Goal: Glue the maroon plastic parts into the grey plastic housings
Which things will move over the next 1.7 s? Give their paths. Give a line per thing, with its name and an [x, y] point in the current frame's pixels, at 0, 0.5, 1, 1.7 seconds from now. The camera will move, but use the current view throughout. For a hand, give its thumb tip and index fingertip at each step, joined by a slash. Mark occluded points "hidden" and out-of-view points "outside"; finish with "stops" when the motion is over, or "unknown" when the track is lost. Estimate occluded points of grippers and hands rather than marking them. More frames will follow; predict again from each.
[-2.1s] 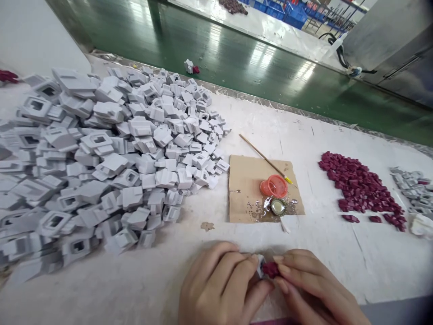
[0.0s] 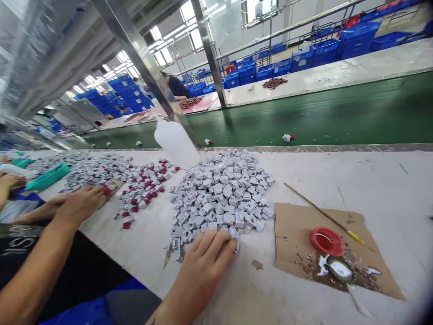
grey plastic housing: [235, 245] [256, 258] outside outside
maroon plastic part: hidden [414, 314] [338, 269] outside
left hand: [228, 252]/[234, 246] [262, 313]/[261, 271] outside/[312, 324] outside

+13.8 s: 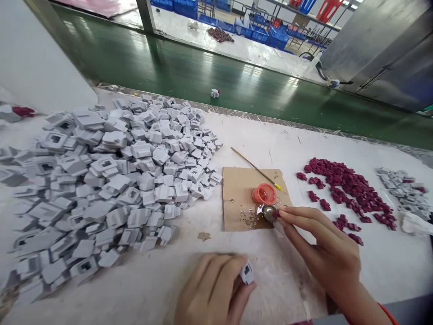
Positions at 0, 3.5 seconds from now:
left hand: [248, 278]/[248, 263] [247, 276]/[252, 272]
right hand: [287, 221]/[280, 217] [287, 236]/[282, 228]

